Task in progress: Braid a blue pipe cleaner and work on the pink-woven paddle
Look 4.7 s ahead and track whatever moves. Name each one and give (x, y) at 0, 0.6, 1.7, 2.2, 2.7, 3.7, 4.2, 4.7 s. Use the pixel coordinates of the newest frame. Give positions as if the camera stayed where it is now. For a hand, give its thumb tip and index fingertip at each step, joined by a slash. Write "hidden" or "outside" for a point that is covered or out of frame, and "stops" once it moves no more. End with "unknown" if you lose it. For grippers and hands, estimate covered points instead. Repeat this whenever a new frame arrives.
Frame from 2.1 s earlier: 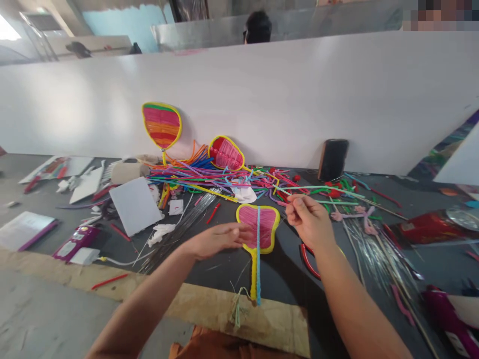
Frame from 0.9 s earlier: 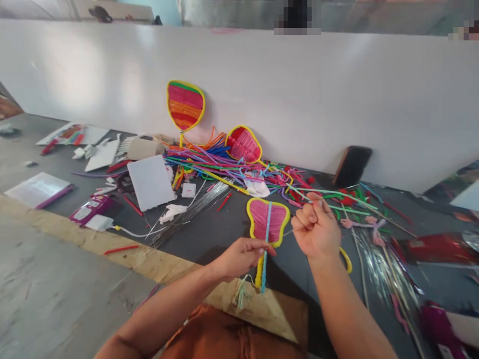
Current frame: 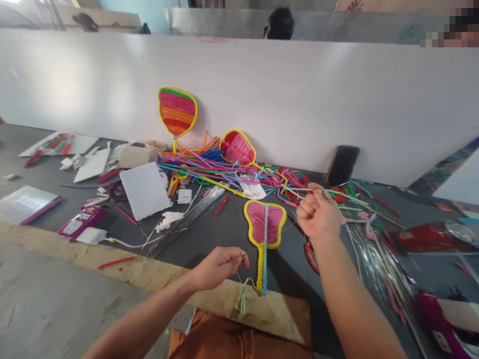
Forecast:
pink woven paddle with yellow rim and blue stripe: (264, 230) (264, 230) (264, 230) (264, 230) (264, 230) (264, 230) (265, 228) (268, 241)
left hand: (243, 256)/(245, 269) (280, 244)/(282, 248) (188, 215)/(185, 215) (198, 226)/(200, 215) (241, 223)/(247, 218) (254, 235)/(262, 229) (267, 230)/(265, 212) (271, 250)/(268, 225)
right hand: (313, 185)/(311, 186) (306, 190)/(302, 192) unknown

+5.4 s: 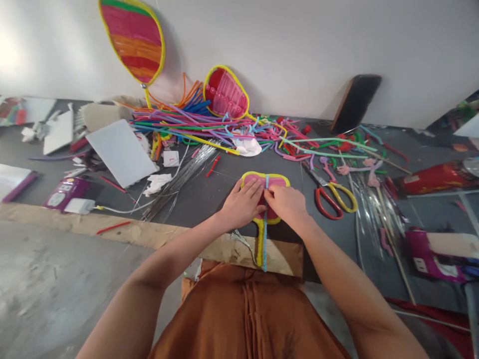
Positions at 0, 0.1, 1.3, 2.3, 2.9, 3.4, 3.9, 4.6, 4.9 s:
thin silver wire: hidden hidden (267, 172) (270, 175) (267, 173) (265, 168) (279, 138) (268, 158) (272, 154)
left hand: (266, 206)/(265, 187) (266, 206)/(264, 187) (250, 170)/(256, 170) (245, 168)/(250, 171) (237, 171)/(242, 172) (232, 168)/(234, 171) (235, 158)/(237, 161) (233, 174)/(238, 175) (225, 174)/(230, 174)
right hand: (267, 190)/(270, 196) (266, 190)/(269, 196) (278, 169)/(269, 165) (285, 179)/(278, 177) (294, 177)/(284, 175) (298, 172)/(287, 168) (316, 141)/(309, 125) (293, 169)/(283, 159) (302, 162)/(289, 160)

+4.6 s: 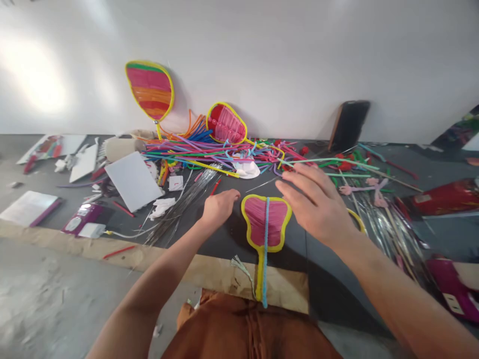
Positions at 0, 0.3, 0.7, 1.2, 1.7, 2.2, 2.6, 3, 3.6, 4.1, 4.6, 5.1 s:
thin silver wire: (265, 183) (270, 178) (266, 193) (253, 193) (243, 203) (243, 186) (255, 186) (262, 184) (262, 187) (258, 187) stops
left hand: (234, 198)/(239, 198) (226, 197)/(231, 197) (235, 232)/(237, 236) (233, 244)/(235, 245) (219, 239)/(227, 227) (225, 197)/(228, 190) (244, 185)/(240, 187) (255, 177)/(254, 180) (251, 177)/(252, 181) (248, 182)/(250, 186) stops
right hand: (287, 196)/(275, 187) (300, 186)/(287, 184) (288, 177)/(279, 182) (263, 185)/(260, 185) (255, 189)/(255, 191) (254, 182)/(252, 187) (262, 188)/(259, 189) (263, 187)/(262, 189) (267, 191)/(266, 193) (266, 194)/(263, 197) stops

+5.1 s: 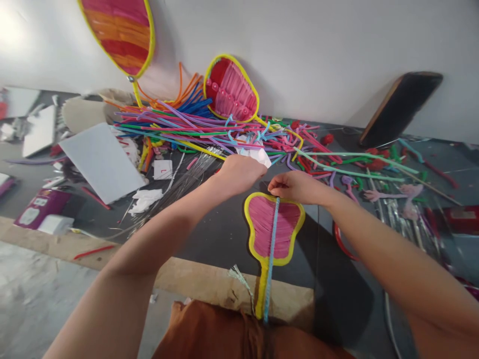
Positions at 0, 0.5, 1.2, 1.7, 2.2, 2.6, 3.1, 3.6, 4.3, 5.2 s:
thin silver wire: (265, 184) (264, 186) (264, 189) (262, 191) (260, 189) (260, 191) (259, 193) (255, 193) (249, 194) (251, 194)
left hand: (253, 177)/(255, 179) (248, 181)/(251, 184) (249, 190)/(252, 189) (248, 188)/(253, 188) (245, 187)/(250, 187) (246, 190)/(251, 189) (247, 193)/(249, 195) (241, 191)/(244, 193) (222, 203)/(231, 200) (241, 211)/(247, 198)
right hand: (273, 191)/(271, 194) (273, 190)/(272, 193) (275, 193)/(271, 195) (272, 191)/(275, 200) (269, 189)/(271, 197) (269, 196)/(267, 198) (273, 201)/(269, 203) (270, 200)/(269, 205) (270, 198)/(269, 205) (270, 199)/(261, 193)

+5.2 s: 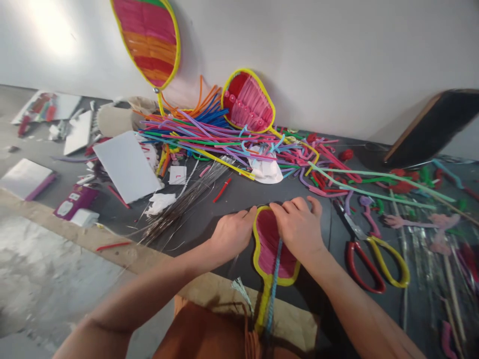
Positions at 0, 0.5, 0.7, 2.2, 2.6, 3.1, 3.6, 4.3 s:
left hand: (249, 222)/(255, 209) (250, 225)/(257, 214) (250, 229)/(256, 215) (266, 250)/(257, 246) (257, 237)/(252, 233) (257, 237)/(254, 241) (252, 242)/(253, 244) (255, 242)/(257, 243)
right hand: (279, 214)/(271, 206) (277, 214)/(268, 207) (278, 214)/(269, 208) (282, 213)/(273, 211) (290, 216)/(283, 213) stops

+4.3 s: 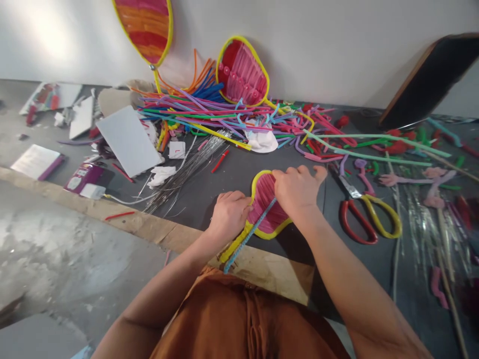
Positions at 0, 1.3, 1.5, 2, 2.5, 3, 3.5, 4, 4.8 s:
thin silver wire: hidden (249, 191) (247, 195) (247, 198) (246, 201) (245, 197) (248, 189) hidden hidden
left hand: (250, 205)/(253, 208) (231, 215)/(248, 210) (231, 214)/(239, 209) (229, 219)/(229, 225) (233, 224)/(233, 228) (230, 221)/(232, 221) (241, 201)/(239, 207) (246, 194)/(248, 198) (252, 184)/(258, 179)

